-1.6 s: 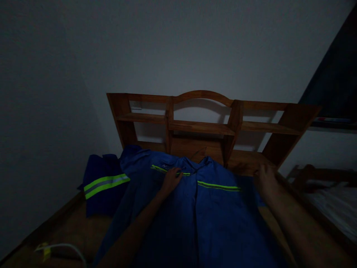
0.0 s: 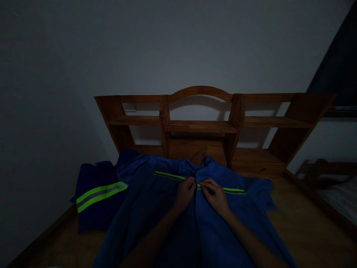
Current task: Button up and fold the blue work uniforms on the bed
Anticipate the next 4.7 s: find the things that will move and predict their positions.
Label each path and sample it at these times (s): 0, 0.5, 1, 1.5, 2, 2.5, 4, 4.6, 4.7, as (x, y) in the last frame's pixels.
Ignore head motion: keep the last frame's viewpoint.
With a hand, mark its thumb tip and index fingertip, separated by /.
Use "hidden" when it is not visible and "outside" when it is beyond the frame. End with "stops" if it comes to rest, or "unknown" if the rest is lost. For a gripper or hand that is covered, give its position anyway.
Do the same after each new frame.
blue work shirt with thin reflective stripe: (194, 222) (194, 223) (194, 226) (194, 227) (194, 227) (195, 227) (194, 224) (198, 215) (200, 210)
left hand: (196, 183)/(198, 183) (198, 183)/(200, 184) (197, 186)/(197, 184) (197, 186)/(197, 182) (199, 188)/(199, 182) (200, 188)/(200, 186) (178, 167)/(179, 161) (166, 149)/(168, 148) (169, 148)/(170, 144)
right hand: (204, 186)/(198, 183) (203, 185)/(202, 184) (203, 187)/(201, 186) (202, 187)/(202, 185) (203, 184)/(203, 186) (202, 186)/(203, 187) (230, 174)/(232, 168) (246, 158)/(246, 158) (247, 152)/(246, 149)

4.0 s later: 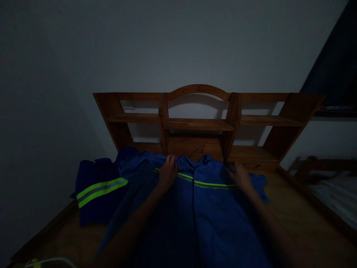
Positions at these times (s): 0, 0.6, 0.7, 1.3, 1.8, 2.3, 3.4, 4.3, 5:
blue work shirt with thin reflective stripe: (192, 217) (197, 208) (198, 203) (197, 211) (196, 202) (198, 210) (199, 219) stops
left hand: (177, 164)/(178, 158) (166, 147)/(167, 145) (168, 145)/(170, 142) (187, 173)/(189, 173) (197, 196)/(197, 194) (198, 195)/(199, 194) (202, 192)/(199, 190) (200, 192)/(197, 188) (203, 194)/(198, 192)
right hand: (227, 170)/(229, 165) (242, 155)/(242, 155) (243, 149)/(242, 146) (226, 182)/(218, 175) (210, 197)/(202, 200) (209, 198)/(201, 197) (204, 195)/(205, 194) (205, 199)/(203, 196) (205, 198)/(203, 197)

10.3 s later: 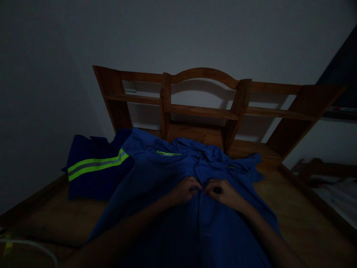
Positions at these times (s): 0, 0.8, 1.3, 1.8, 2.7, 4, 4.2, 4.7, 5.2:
left hand: (197, 192)/(203, 191) (198, 195)/(202, 193) (199, 189)/(200, 187) (202, 194)/(201, 190) (207, 189)/(202, 190) (202, 192)/(201, 185) (203, 189)/(201, 183) (207, 198)/(202, 189) (206, 191)/(201, 189)
right hand: (212, 193)/(205, 195) (209, 196)/(203, 197) (208, 187)/(204, 186) (206, 189)/(205, 189) (207, 191)/(206, 190) (206, 192)/(207, 190) (206, 190)/(206, 189) (207, 190)/(207, 192) (209, 184)/(209, 187)

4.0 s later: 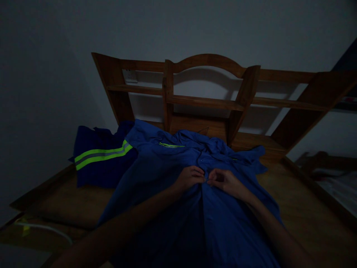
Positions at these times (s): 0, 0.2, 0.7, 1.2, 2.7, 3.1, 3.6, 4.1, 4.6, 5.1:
blue work shirt with thin reflective stripe: (195, 192) (194, 191) (195, 192) (195, 191) (194, 215) (194, 214) (195, 213) (195, 208) stops
left hand: (205, 181)/(204, 175) (206, 178)/(204, 173) (210, 187)/(205, 179) (209, 181)/(204, 179) (207, 239)/(215, 239) (209, 225)/(214, 224) (209, 224)/(212, 219) (210, 219)/(215, 221) (213, 223)/(214, 223) (211, 223)/(210, 219)
right hand: (209, 182)/(210, 180) (209, 180)/(209, 179) (210, 179)/(210, 181) (212, 173)/(212, 177) (224, 258)/(214, 240) (227, 247)/(219, 231) (220, 231)/(216, 226) (219, 226)/(218, 222) stops

